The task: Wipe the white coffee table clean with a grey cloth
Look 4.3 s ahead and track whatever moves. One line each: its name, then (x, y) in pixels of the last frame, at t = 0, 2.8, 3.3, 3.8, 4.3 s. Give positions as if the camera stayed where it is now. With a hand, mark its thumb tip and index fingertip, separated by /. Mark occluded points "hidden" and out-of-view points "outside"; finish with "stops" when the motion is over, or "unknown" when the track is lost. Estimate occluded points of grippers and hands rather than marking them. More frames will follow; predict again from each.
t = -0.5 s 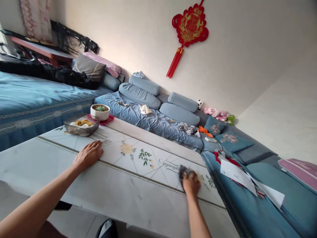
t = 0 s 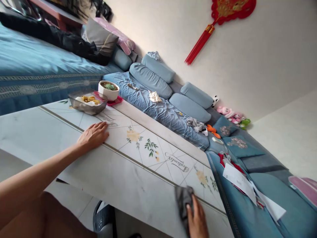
grey cloth: (184, 202) (205, 159) (220, 217) (106, 192) (185, 203)
right hand: (188, 203)/(190, 194) (206, 161)/(206, 163) (226, 220)/(220, 220) (115, 193)/(120, 179) (186, 209)/(183, 204)

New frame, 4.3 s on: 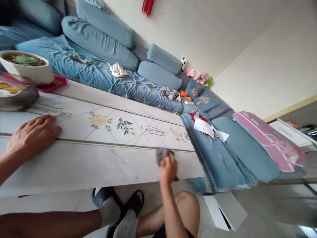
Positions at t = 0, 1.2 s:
grey cloth: (164, 157) (179, 166)
right hand: (165, 161)/(163, 158) (180, 170)/(180, 167)

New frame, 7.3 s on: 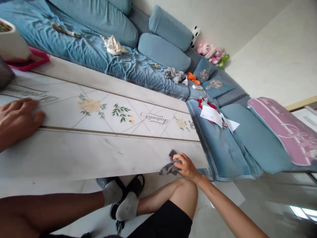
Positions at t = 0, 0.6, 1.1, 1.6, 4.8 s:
grey cloth: (171, 165) (149, 167) (63, 170) (191, 148) (130, 115)
right hand: (173, 166)/(175, 167) (150, 169)/(152, 168) (64, 175)/(71, 169) (192, 142)/(194, 149) (134, 115)/(136, 107)

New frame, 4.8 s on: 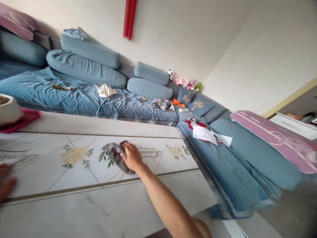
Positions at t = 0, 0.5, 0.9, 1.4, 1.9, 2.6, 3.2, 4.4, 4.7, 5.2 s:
grey cloth: (117, 155) (185, 165) (142, 124) (93, 215) (126, 184) (154, 158) (133, 221) outside outside outside
right hand: (122, 154)/(124, 145) (185, 161)/(186, 160) (141, 124)/(143, 125) (98, 205)/(92, 193) unknown

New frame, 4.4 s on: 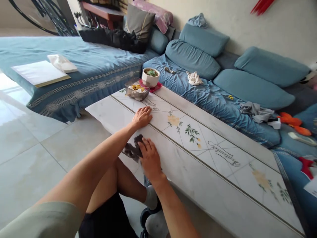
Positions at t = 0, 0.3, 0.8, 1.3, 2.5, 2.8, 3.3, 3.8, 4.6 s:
grey cloth: (135, 149) (192, 196) (155, 163) (215, 161) (203, 173) (200, 144) (203, 145) (201, 157) (196, 144)
right hand: (146, 154)/(140, 143) (197, 200)/(193, 184) (163, 168)/(160, 156) (216, 159)/(218, 158) (204, 171)/(206, 163) (204, 144)/(203, 140) (206, 146)/(205, 141) (206, 156)/(205, 150) (200, 144)/(198, 141)

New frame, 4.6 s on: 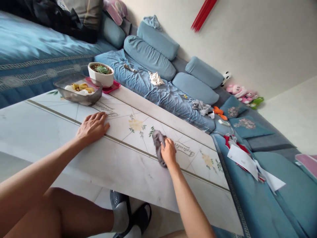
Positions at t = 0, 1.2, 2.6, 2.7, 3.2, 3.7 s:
grey cloth: (159, 145) (166, 146) (173, 165) (190, 157) (147, 118) (203, 156)
right hand: (163, 144)/(162, 141) (169, 146)/(166, 143) (175, 162)/(174, 155) (191, 155)/(189, 154) (149, 118)/(149, 116) (203, 153)/(202, 155)

